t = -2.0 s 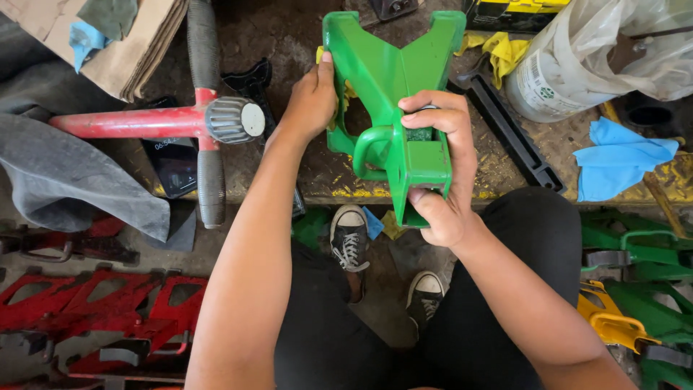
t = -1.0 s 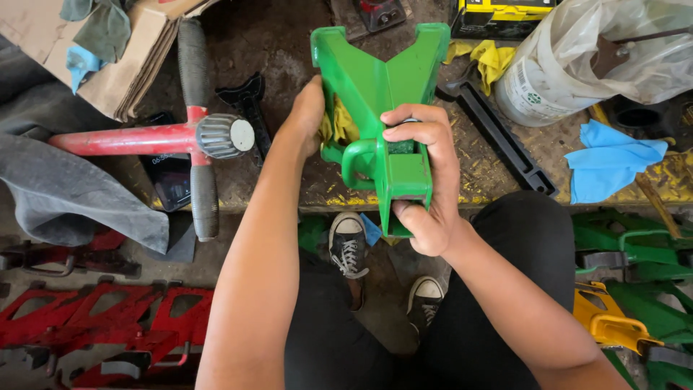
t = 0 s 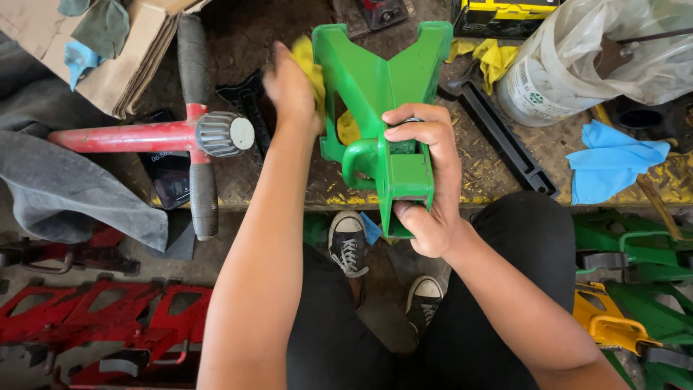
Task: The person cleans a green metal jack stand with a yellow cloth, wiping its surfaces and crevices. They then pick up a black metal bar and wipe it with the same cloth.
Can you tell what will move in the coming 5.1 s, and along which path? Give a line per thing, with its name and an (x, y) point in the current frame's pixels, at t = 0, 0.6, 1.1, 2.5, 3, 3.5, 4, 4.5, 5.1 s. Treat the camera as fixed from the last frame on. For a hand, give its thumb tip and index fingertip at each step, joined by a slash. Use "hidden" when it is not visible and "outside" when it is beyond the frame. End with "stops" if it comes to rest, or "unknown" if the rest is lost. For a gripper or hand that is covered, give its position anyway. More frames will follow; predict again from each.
green metal jack stand: (381, 117) (384, 118) (386, 120) (381, 102) (379, 95) (373, 96) (378, 100) stops
yellow cloth: (310, 70) (380, 56) (346, 52) (376, 144) (383, 139) (490, 70) (437, 94) (446, 109) (451, 105)
left hand: (275, 43)/(294, 50) (360, 52)/(376, 44) (310, 40)/(320, 37) (550, 216)/(484, 141) (549, 232)/(490, 157) (509, 183)/(482, 122) (510, 193)/(469, 159) (513, 194)/(468, 150) (521, 185)/(467, 130)
right hand: (398, 206)/(395, 143) (397, 202)/(398, 141) (401, 205)/(399, 143) (442, 213)/(442, 179) (478, 119)/(455, 93) (515, 72)/(483, 65) (452, 139)/(455, 91) (435, 219)/(429, 169) (433, 186)/(475, 97)

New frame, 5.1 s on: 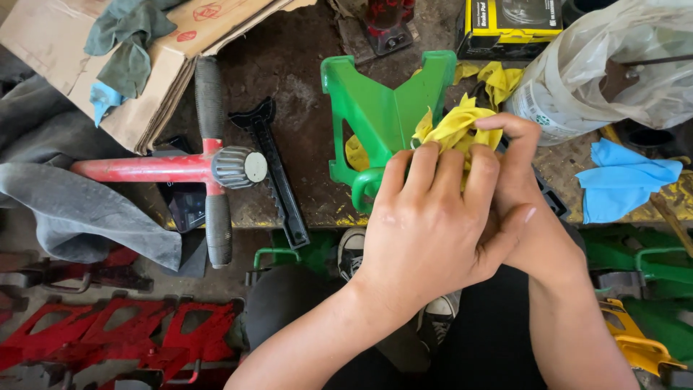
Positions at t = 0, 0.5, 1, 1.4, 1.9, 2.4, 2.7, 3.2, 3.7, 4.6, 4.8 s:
yellow cloth: (459, 130) (439, 137) (443, 137) (438, 147) (435, 145) stops
left hand: (529, 210)/(476, 157) (514, 207)/(462, 169) (515, 206)/(466, 167) (516, 204)/(470, 163) (511, 204)/(469, 161) (517, 208)/(475, 167) (514, 211)/(476, 172) (512, 212)/(478, 169) (512, 211)/(477, 170) (505, 219)/(480, 175) (510, 218)/(480, 174)
right hand: (443, 207)/(483, 123) (427, 184)/(429, 140) (419, 187)/(419, 160) (425, 198)/(426, 175) (427, 194)/(428, 178) (427, 195)/(418, 166) (427, 194)/(418, 161) (433, 189)/(425, 167) (427, 188)/(416, 162) (435, 188)/(428, 164) (426, 186)/(416, 159)

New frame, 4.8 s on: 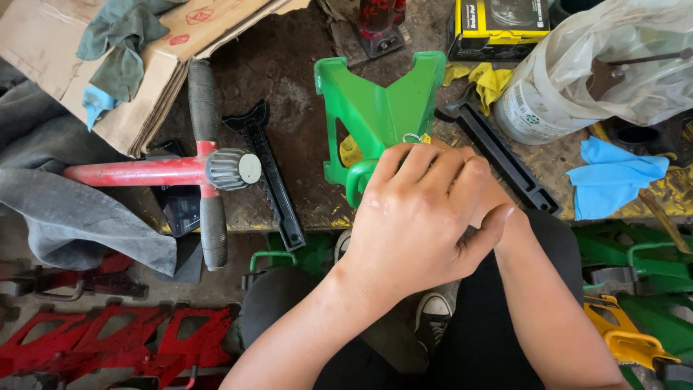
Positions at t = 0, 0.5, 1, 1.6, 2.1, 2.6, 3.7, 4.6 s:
green metal jack stand: (380, 130) (379, 127) (380, 127) (387, 120) (386, 118) (385, 121) (375, 109) (399, 128)
yellow cloth: (426, 140) hidden hidden (455, 161) (472, 183) (435, 115) (435, 98) (457, 125)
left hand: (502, 212)/(472, 169) (507, 206)/(476, 168) (511, 208)/(480, 164) (511, 197)/(471, 138) (506, 195)/(462, 141) (520, 201)/(462, 138) (510, 192)/(458, 107) (407, 128)/(396, 109)
right hand: (420, 184)/(411, 157) (436, 208)/(433, 187) (444, 228)/(435, 196) (428, 194)/(427, 176) (422, 201)/(427, 190) (418, 178)/(427, 158) (455, 142)/(436, 126) (440, 150)/(445, 117)

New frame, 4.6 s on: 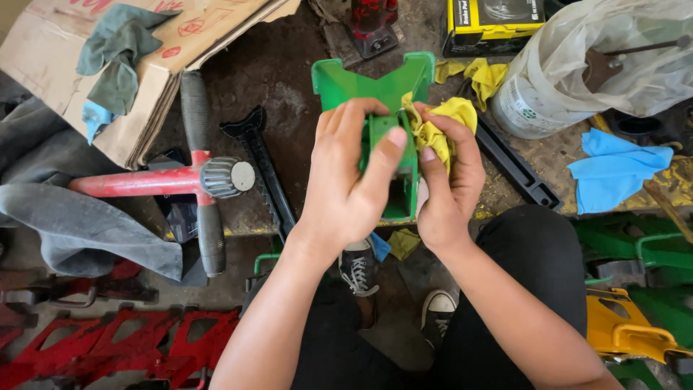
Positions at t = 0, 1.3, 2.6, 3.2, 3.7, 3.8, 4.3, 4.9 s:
green metal jack stand: (386, 130) (387, 139) (386, 114) (382, 110) (374, 109) stops
yellow cloth: (442, 125) (434, 115) (427, 131) (423, 125) (416, 133) stops
black toothed metal bar: (270, 181) (270, 181) (270, 181) (270, 181) (270, 181) (270, 181) (266, 178) (313, 188)
left hand: (388, 130)/(379, 112) (435, 198)/(393, 114) (417, 37)/(414, 34) (388, 24)/(392, 20) (296, 112)/(262, 101) (285, 125)/(235, 101) (268, 138)/(239, 141) (292, 142)/(282, 151)
right hand: (426, 150)/(430, 117) (420, 138)/(410, 134) (413, 132)/(417, 118) (407, 135)/(411, 113) (403, 137)/(416, 122) stops

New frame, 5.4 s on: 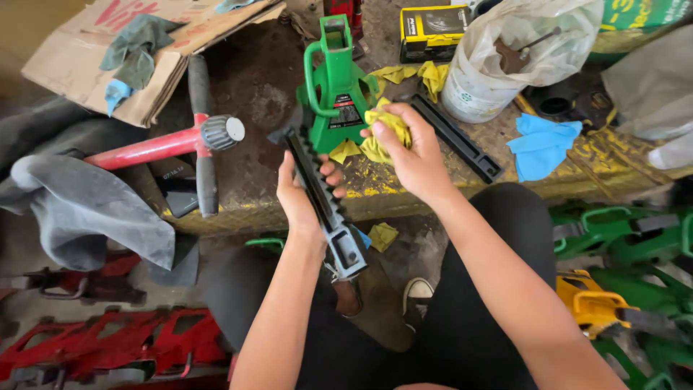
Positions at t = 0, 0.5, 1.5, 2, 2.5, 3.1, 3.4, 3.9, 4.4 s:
yellow cloth: (384, 132) (343, 226) (368, 305) (365, 333) (378, 313) (364, 309) (354, 286) (340, 269) (302, 266)
black toothed metal bar: (319, 197) (308, 180) (293, 254) (319, 270) (322, 275) (346, 286) (342, 283) (348, 285) (341, 284)
left hand: (286, 154)/(322, 160) (270, 146)/(308, 149) (291, 237)/(301, 249) (331, 270)/(338, 256) (332, 275)/(347, 256) (341, 261)/(370, 257) (313, 246)/(374, 251) (319, 245)/(362, 246) (301, 242)/(346, 233)
right hand: (377, 126)/(374, 114) (336, 260)/(334, 206) (379, 322)/(356, 297) (361, 346)/(353, 336) (374, 323)/(373, 313) (363, 328)/(349, 306) (359, 296)/(344, 285) (349, 278)/(326, 259) (310, 298)/(281, 260)

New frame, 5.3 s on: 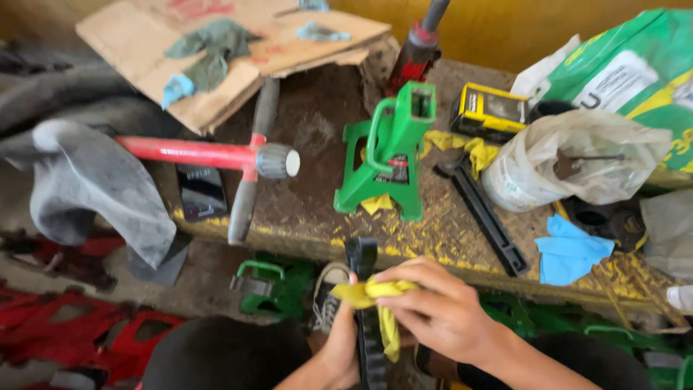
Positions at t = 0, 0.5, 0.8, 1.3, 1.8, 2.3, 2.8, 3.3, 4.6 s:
yellow cloth: (377, 298) (387, 277) (404, 280) (419, 245) (414, 271) (422, 251) (426, 251) (446, 260) (416, 277)
black toothed metal bar: (367, 320) (376, 310) (379, 306) (390, 300) (400, 317) (389, 333) (331, 294) (295, 229) (294, 178)
right hand: (386, 307)/(383, 297) (377, 305)/(376, 285) (404, 250)/(403, 255) (433, 216)/(408, 220) (398, 235)/(388, 260) (407, 236)/(423, 251) (429, 268)/(438, 259) (458, 277)/(464, 258) (443, 287)/(433, 270)

